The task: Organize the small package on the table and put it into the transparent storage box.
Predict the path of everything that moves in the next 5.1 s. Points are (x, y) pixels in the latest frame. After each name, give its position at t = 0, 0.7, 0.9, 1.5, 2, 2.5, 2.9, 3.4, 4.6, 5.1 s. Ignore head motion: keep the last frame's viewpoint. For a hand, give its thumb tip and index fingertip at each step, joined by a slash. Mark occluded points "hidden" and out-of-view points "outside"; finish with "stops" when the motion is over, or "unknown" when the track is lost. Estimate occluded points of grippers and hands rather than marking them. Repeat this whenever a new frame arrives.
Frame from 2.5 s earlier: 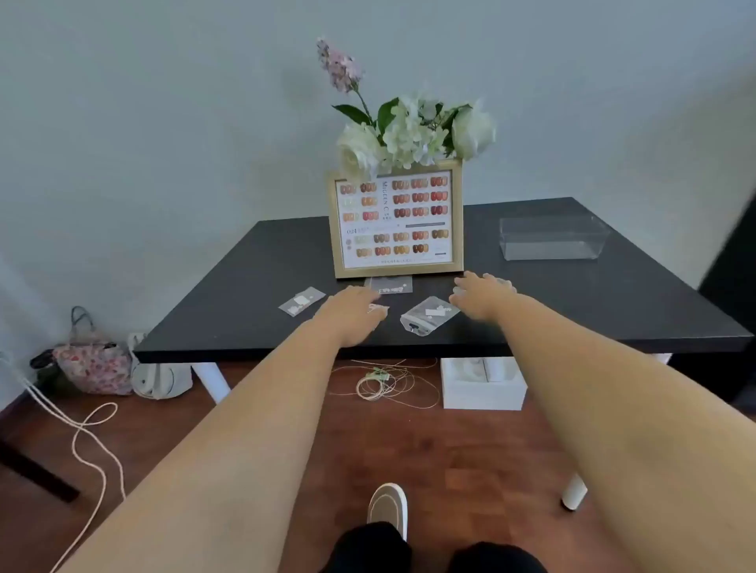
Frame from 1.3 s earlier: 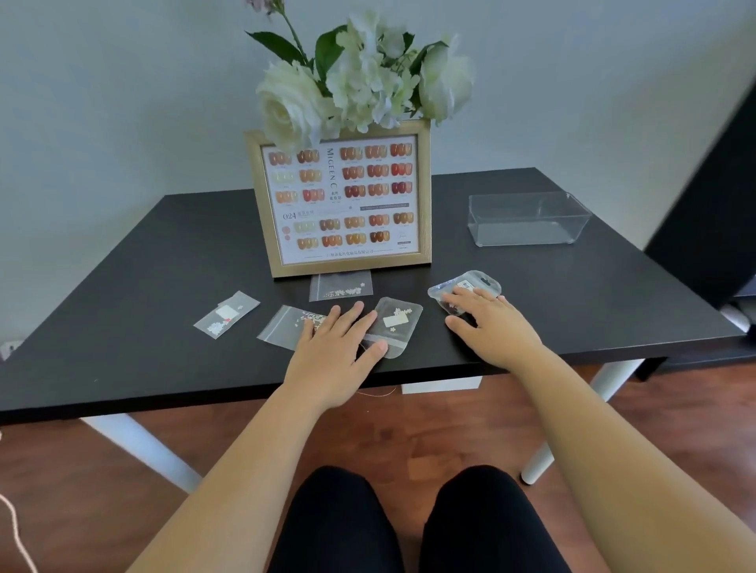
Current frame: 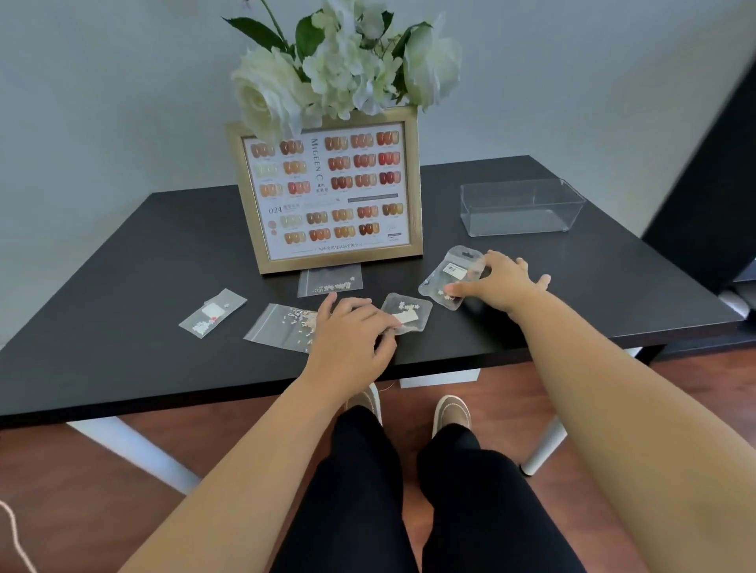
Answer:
gold photo frame with nail color chart: (330, 191) (330, 191) (330, 191) (330, 191) (335, 192) (237, 221) (133, 240) (132, 186) (198, 155) (199, 156)
clear pouch of red and white charms: (452, 278) (467, 256) (460, 264) (450, 269) stops
left hand: (389, 328)/(396, 327) (394, 335)/(401, 327) (404, 340)/(404, 328) (316, 257)/(323, 248) (270, 239)/(272, 211) (146, 266)/(160, 239) (32, 281)/(54, 280) (52, 224)/(64, 230) (152, 180)/(152, 173) (163, 191)/(147, 182)
right hand: (444, 290)/(471, 283) (469, 276)/(476, 260) (464, 282)/(481, 244) (444, 217)/(445, 198) (417, 197)/(408, 189) (343, 208)/(325, 198) (252, 218)/(240, 214) (224, 167)/(213, 167) (266, 163)/(260, 155) (267, 166)/(270, 159)

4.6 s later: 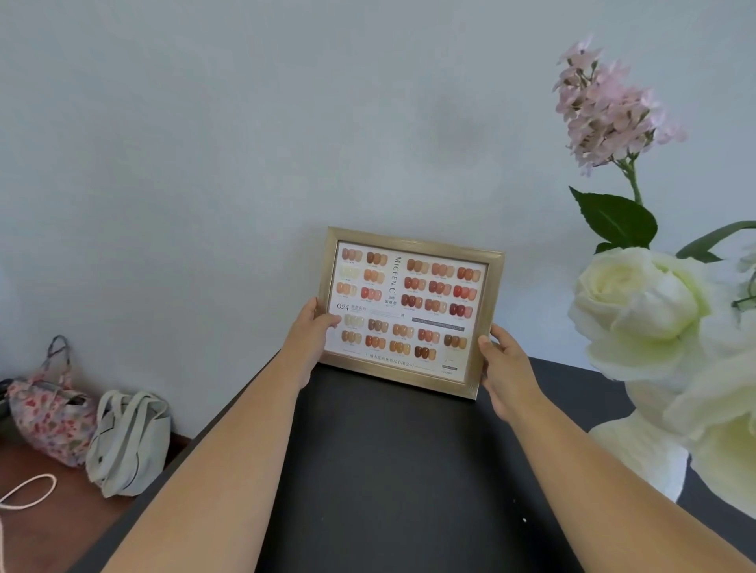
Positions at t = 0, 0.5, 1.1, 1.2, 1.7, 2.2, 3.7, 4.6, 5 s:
left hand: (336, 319)/(339, 310) (343, 336)/(327, 316) (341, 379)/(308, 339) (344, 390)/(317, 348) (405, 427)/(388, 374) (586, 515)/(561, 444) outside outside outside
right hand: (481, 339)/(475, 324) (481, 342)/(484, 331) (480, 396)/(494, 368) (486, 408)/(499, 376) (586, 491)/(558, 475) (752, 550)/(722, 521) outside outside outside

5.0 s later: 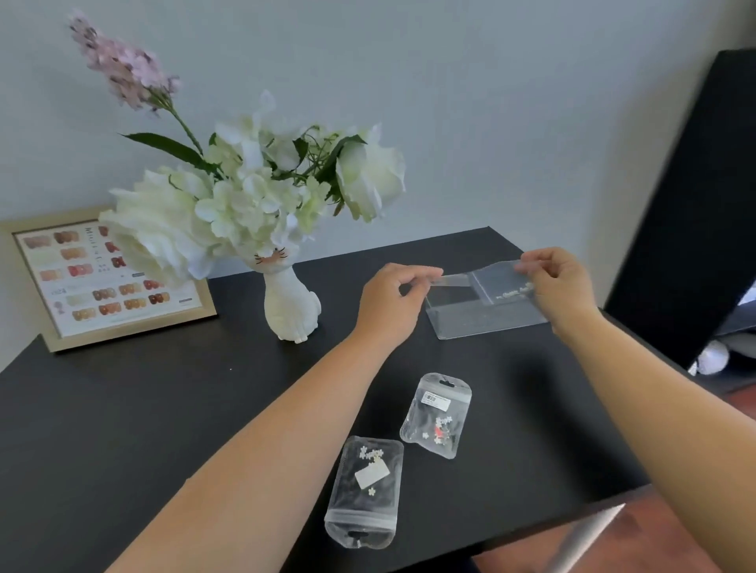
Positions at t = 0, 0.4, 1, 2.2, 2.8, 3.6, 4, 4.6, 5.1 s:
small narrow packet with white label: (446, 281) (464, 283) (461, 321) (461, 321) (461, 321) (461, 321) hidden hidden hidden
zip bag of colorful pieces: (203, 519) (203, 519) (203, 519) (203, 519) (203, 519) (203, 519) (203, 519) (205, 533) (207, 546)
zip bag of white beads: (503, 282) (508, 311) (508, 311) (508, 311) (508, 311) (508, 311) hidden hidden hidden
clear pouch of white flower charms: (365, 490) (365, 490) (365, 490) (368, 489) (367, 455) (459, 296) (461, 309) stops
clear pouch of red and white charms: (436, 415) (436, 415) (436, 415) (436, 416) (432, 400) (511, 277) (505, 311) (505, 311) hidden
left hand: (426, 278)/(445, 272) (443, 281)/(443, 257) (451, 301)/(447, 290) (370, 492)/(376, 431) (348, 465)/(349, 422) (437, 291)/(450, 292) (453, 295)/(443, 269) (393, 326)/(402, 324) (240, 542)/(263, 457)
right hand: (532, 269)/(521, 258) (528, 292)/(530, 265) (524, 287)/(514, 296) (431, 444)/(436, 365) (447, 396)/(443, 348) (524, 256)/(505, 251) (529, 274)/(500, 248) (506, 303)/(494, 294) (505, 307)/(494, 295)

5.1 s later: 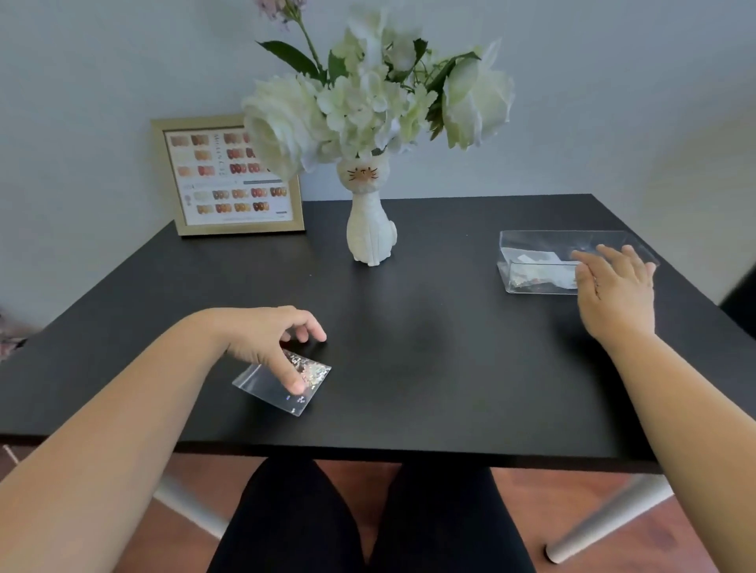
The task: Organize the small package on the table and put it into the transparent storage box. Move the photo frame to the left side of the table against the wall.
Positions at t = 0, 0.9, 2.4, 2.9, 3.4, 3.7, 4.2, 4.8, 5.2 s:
zip bag of colorful pieces: (282, 380) (291, 389) (515, 229) (563, 259) stops
left hand: (303, 393)/(328, 343) (345, 380)/(339, 365) (500, 242)/(503, 218) (542, 233)/(535, 212) (526, 251)/(533, 261) (477, 260)/(484, 247) (352, 266)/(350, 257) (354, 245)/(350, 236) (358, 232)/(354, 210)
right hand: (587, 268)/(578, 256) (588, 271)/(582, 255) (591, 269)/(578, 260) (592, 273)/(595, 264) (604, 277)/(597, 271) (584, 279)/(576, 264) (433, 268)/(424, 261) (370, 243)/(383, 211) (370, 235)/(388, 205)

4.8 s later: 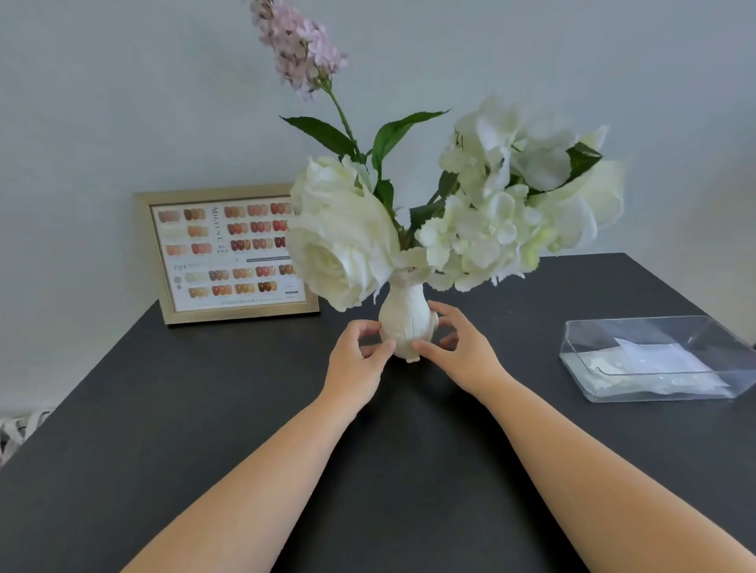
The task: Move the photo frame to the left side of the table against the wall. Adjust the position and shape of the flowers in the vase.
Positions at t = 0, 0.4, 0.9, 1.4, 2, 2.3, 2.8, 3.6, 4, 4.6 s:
white cat-shaped vase: (406, 313) (406, 298) (407, 274) (408, 263) (407, 249) stops
bouquet of white and pink flowers: (443, 207) (431, 190) (431, 170) (427, 163) (426, 173) (422, 168) (421, 166) (414, 158) (414, 158) (415, 166)
left hand: (392, 341)/(385, 328) (392, 321)/(386, 294) (394, 298)/(384, 280) (393, 286)/(383, 272) (377, 239)/(357, 224) (374, 199)/(367, 162) (367, 173)/(362, 166) (371, 169)/(353, 146) (376, 170)/(360, 147) (367, 168)/(348, 147)
right hand: (413, 339)/(425, 299) (408, 324)/(423, 285) (414, 304)/(431, 266) (415, 292)/(432, 258) (457, 225)/(475, 211) (469, 176)/(478, 159) (461, 118)/(462, 108) (434, 102)/(427, 70) (398, 108)/(390, 81) (427, 126)/(398, 118)

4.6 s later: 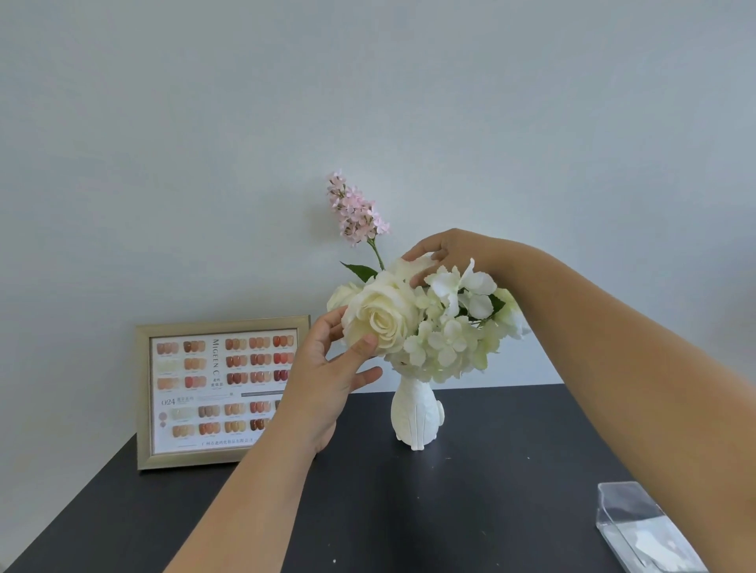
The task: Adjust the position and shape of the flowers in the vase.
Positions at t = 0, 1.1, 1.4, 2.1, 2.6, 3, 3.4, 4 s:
bouquet of white and pink flowers: (422, 311) (435, 286) (425, 292) (433, 310) (421, 311) stops
left hand: (378, 335)/(358, 302) (403, 294)/(395, 273) (380, 295)/(378, 284) (405, 317)/(390, 287) (431, 336)/(401, 279) (390, 304)/(372, 265) (354, 296)/(372, 278) (382, 293)/(374, 272)
right hand: (432, 277)/(405, 268) (475, 261)/(479, 256) (433, 273)/(431, 263) (502, 283)/(518, 277) (443, 272)/(446, 261) (506, 255)/(498, 262) (486, 282)/(492, 289) (450, 271)/(459, 277)

